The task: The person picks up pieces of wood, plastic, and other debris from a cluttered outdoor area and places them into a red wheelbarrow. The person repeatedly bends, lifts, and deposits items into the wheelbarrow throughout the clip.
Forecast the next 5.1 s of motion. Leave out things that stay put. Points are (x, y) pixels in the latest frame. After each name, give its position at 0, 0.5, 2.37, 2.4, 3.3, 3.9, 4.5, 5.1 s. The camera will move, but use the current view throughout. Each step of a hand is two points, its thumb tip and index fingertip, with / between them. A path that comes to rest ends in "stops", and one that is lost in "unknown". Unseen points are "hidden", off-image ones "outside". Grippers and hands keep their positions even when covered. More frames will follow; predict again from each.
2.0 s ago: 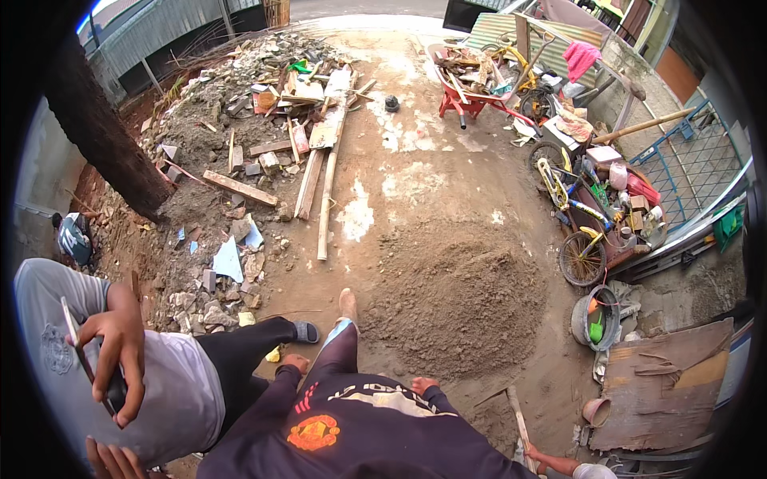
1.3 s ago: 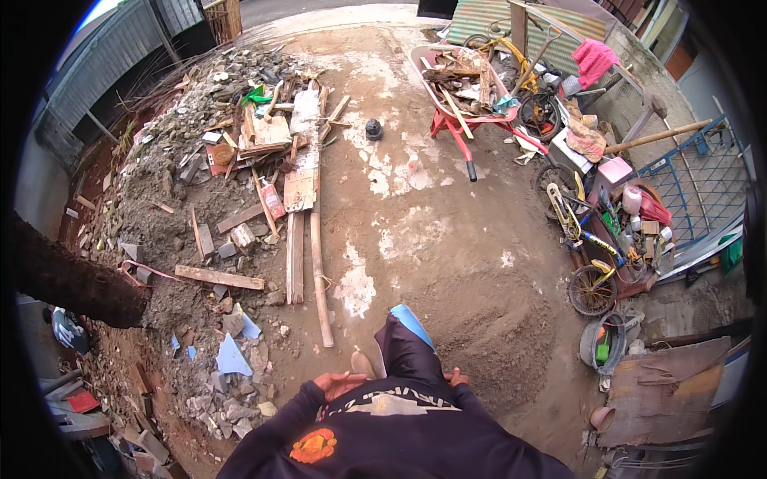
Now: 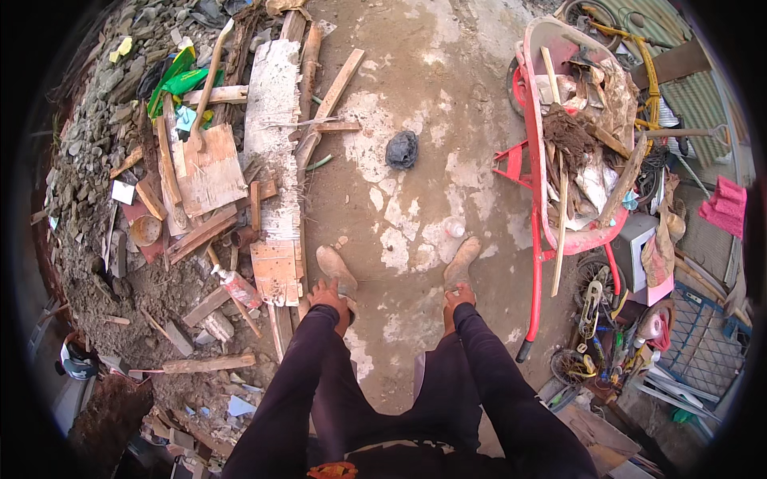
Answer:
pink plastic bottle: (240, 289) (240, 289) (240, 289) (240, 289) (240, 289) (240, 289) (249, 286) (256, 276)
small rusty can: (243, 238) (243, 238) (243, 238) (243, 238) (243, 238) (253, 238) (252, 258) (260, 252)
left hand: (346, 301)/(334, 276) (401, 167)/(412, 138) (347, 323)/(332, 322) (354, 317)/(336, 317) (363, 291)/(376, 303) stops
right hand: (447, 295)/(460, 285) (449, 246)/(463, 225) (380, 209)/(378, 206) (369, 202)/(368, 200) (283, 180)/(282, 183) (261, 237)/(238, 237) (249, 265)/(217, 262) (255, 266)/(238, 254)

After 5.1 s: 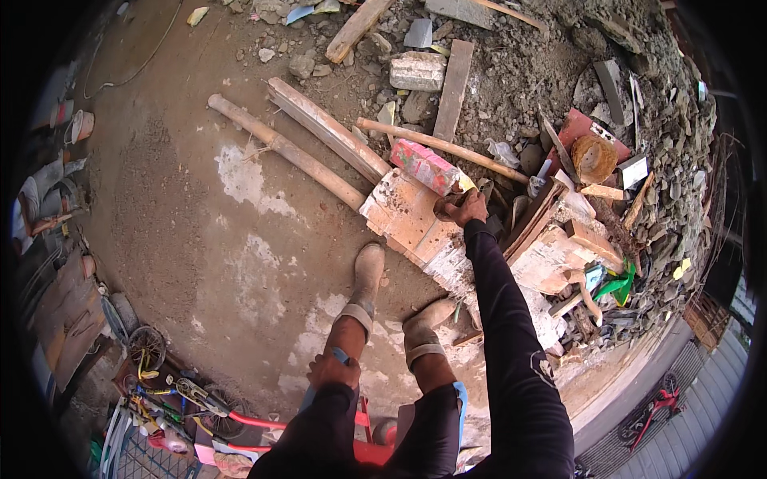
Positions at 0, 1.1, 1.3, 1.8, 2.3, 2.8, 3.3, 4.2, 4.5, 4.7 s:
pink plastic bottle: (425, 166) (520, 240) (359, 356) outside outside stops
small rusty can: (447, 208) (578, 271) (488, 337) outside (363, 463) (400, 450) hidden hidden hidden hidden
reddish-brown wood slats: (535, 220) (535, 220) (535, 220) (535, 220) (535, 220) (535, 220) (535, 220) (535, 220) (526, 211) (557, 258)
left hand: (352, 362)/(328, 354) (365, 401)/(357, 387) (389, 433)/(381, 419) (420, 458)/(418, 451) (425, 459)/(425, 452) (437, 451)/(434, 444) (354, 449)/(355, 445) (517, 248)/(493, 212) (512, 233)/(489, 207) (523, 274)/(523, 242)
right hand: (445, 209)/(469, 195) (575, 298)/(601, 246) (486, 378)/(443, 342) outside outside (357, 442)/(353, 441) (564, 397)/(564, 396) (439, 407)/(447, 403) (430, 371)/(435, 367) (459, 340)/(461, 338)

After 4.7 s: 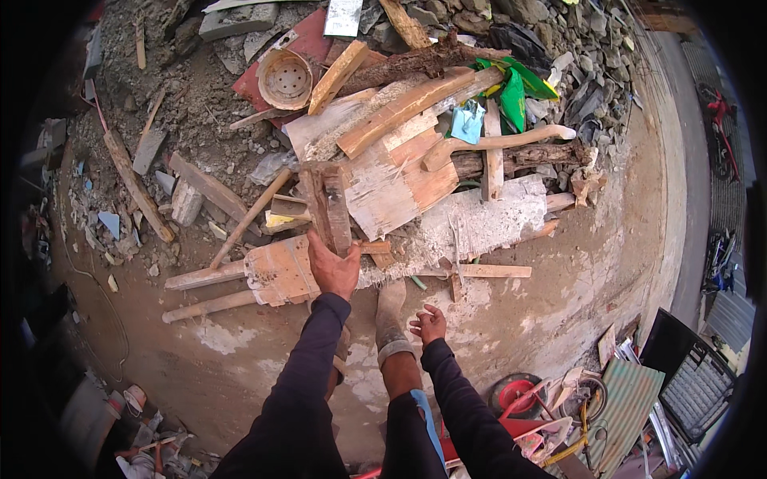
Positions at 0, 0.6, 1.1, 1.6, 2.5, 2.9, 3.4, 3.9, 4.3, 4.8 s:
reddish-brown wood slats: (328, 206) (404, 186) (409, 250) (441, 417) (492, 473) (494, 467) outside hidden hidden hidden
orange-stained plywood board: (399, 181) (387, 184) (392, 244) (444, 424) outside outside outside (482, 473) (485, 469) outside
orange-tan wooden plank: (403, 113) (404, 115) (411, 157) (505, 373) (501, 443) (496, 447) stops
left hand: (351, 238)/(313, 221) (381, 136)/(345, 131) (373, 237)/(368, 218) (408, 423)/(408, 404) (452, 464)/(470, 446) (399, 422)/(415, 402) (294, 368)/(302, 343) (318, 396)/(330, 377) (324, 411)/(328, 392) (341, 378)/(341, 372)
right hand: (420, 311)/(426, 305) (425, 199)/(415, 200) (420, 257)/(416, 255) (450, 415)/(447, 409) (472, 472)/(488, 475) (477, 464)/(494, 467) outside (482, 467)/(482, 477) (483, 460)/(493, 469) (482, 463)/(475, 466)

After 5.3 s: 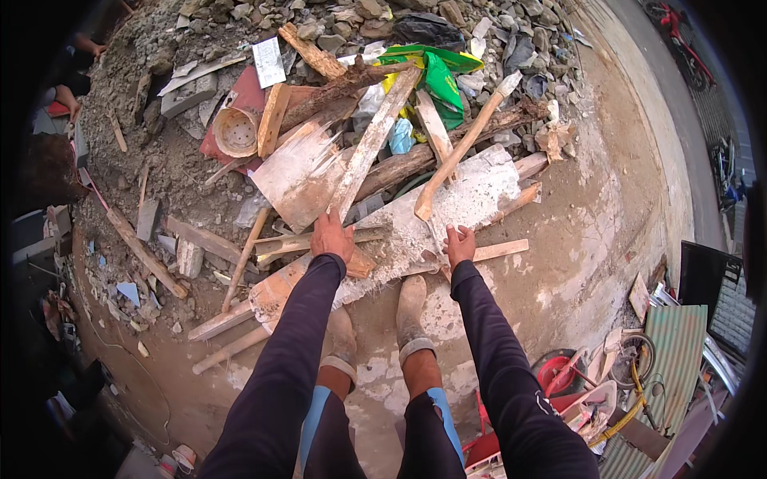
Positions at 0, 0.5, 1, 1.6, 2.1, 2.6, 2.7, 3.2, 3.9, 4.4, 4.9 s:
whitish splintered plywood sheet: (302, 175) (291, 172) (300, 161) (300, 244) (309, 317) (451, 422) (473, 439) (497, 459) (544, 442) stops
curved wooden stick: (466, 144) (448, 158) (449, 160) (488, 238) (546, 457) (560, 459) (562, 451) (554, 461) (541, 457) (545, 464) (545, 464)
short pale wood piece: (435, 132) (435, 132) (435, 129) (458, 236) (515, 455) (543, 457) (540, 449) (522, 471) stops
long white-speckled plank: (374, 141) (352, 133) (371, 189) stops
left hand: (350, 229)/(336, 209) (322, 200)/(311, 178) (299, 171)/(270, 149) (292, 245)/(270, 232) (299, 315)/(278, 286) (454, 426)/(451, 406) (480, 446)/(475, 428) (506, 463)/(506, 452) (534, 444)/(538, 423) (404, 412)/(401, 405) (356, 353)/(350, 349)
right hand: (447, 227)/(459, 229) (422, 207)/(438, 201) (431, 168)/(437, 171) (471, 270)/(482, 271) outside/(494, 474) (508, 470)/(526, 474) (506, 463)/(522, 470) outside (509, 472)/(513, 471) outside (447, 430)/(441, 428)

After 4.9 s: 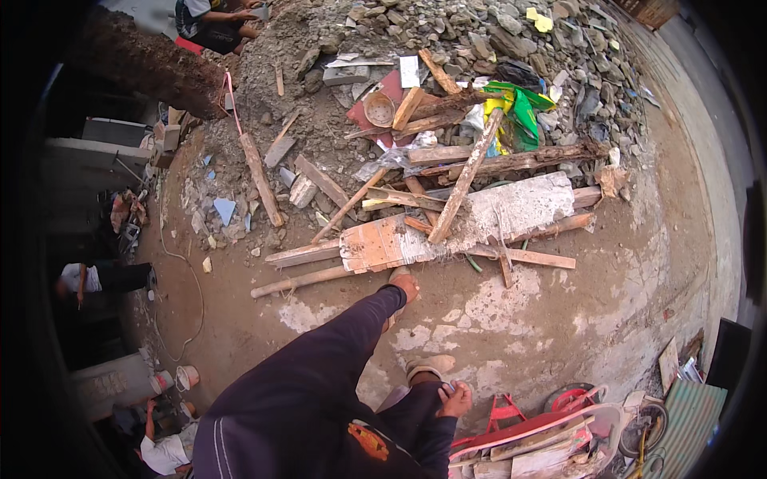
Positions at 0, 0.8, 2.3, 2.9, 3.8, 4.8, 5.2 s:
long white-speckled plank: (466, 176) (468, 174) (480, 312) (457, 449) (434, 449) (440, 438) outside
long dark rotten log: (515, 160) (515, 160) (535, 254) (532, 393) (493, 402) (478, 421) (551, 458)
short grey-brown plank: (440, 154) (439, 153) (452, 304) (428, 425) (413, 430) (436, 466) (444, 478)
left hand: (416, 287)/(412, 285) (443, 159)/(435, 145) (461, 302)/(466, 303) (420, 434)/(435, 421) (428, 426)/(429, 428) (426, 408)/(429, 414) (469, 473)/(474, 468)
right hand: (462, 383)/(458, 381) (452, 185)/(466, 195) (476, 305)/(494, 320) (458, 436)/(468, 433) (435, 436)/(436, 433) (388, 459)/(412, 467) outside

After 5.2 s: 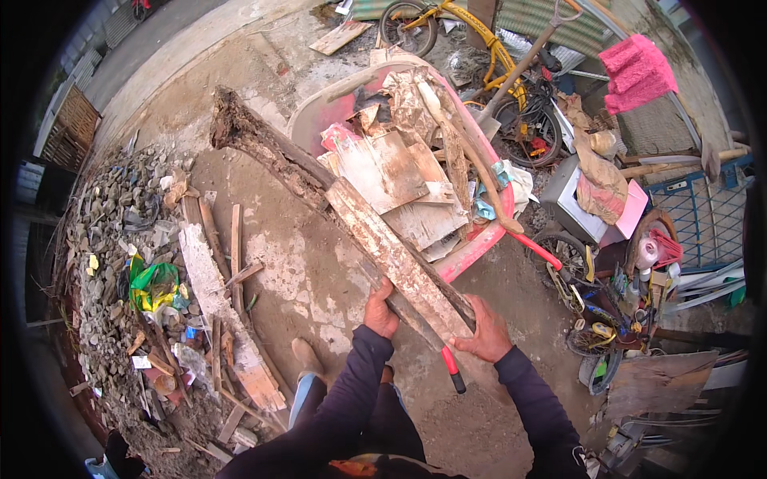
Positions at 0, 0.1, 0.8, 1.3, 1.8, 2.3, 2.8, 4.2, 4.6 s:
long white-speckled plank: (407, 273) (431, 234) (456, 164) (423, 170) (417, 171) (417, 171) hidden hidden hidden
long dark rotten log: (318, 189) (339, 160) (424, 126) (411, 136) (402, 130) (402, 130) (402, 130) hidden hidden
short grey-brown plank: (401, 309) (410, 269) (358, 307) (405, 181) (420, 180) (420, 175) hidden hidden hidden
perforated tan plastic bowl: (164, 384) (164, 384) (164, 384) (164, 384) (164, 384) (164, 384) (164, 384) (197, 333) (203, 326)
short orange wood block: (161, 365) (161, 365) (161, 365) (161, 365) (161, 365) (161, 365) (161, 365) (198, 315) (210, 312)
left hand: (384, 280)/(389, 270) (391, 244)/(392, 240) (366, 305)/(352, 294) (397, 186)/(359, 172) (402, 182)/(391, 163) (299, 355)/(297, 348) (215, 378)/(218, 379) (183, 344)/(187, 345) (182, 346)/(183, 354)
right hand: (452, 338)/(466, 292) (467, 288)/(478, 242) (469, 203)/(478, 186) (481, 222)/(496, 203) (443, 343)/(447, 330) (395, 322)/(396, 327) (263, 315)/(266, 314) (208, 308)/(216, 310) (215, 313)/(220, 311)

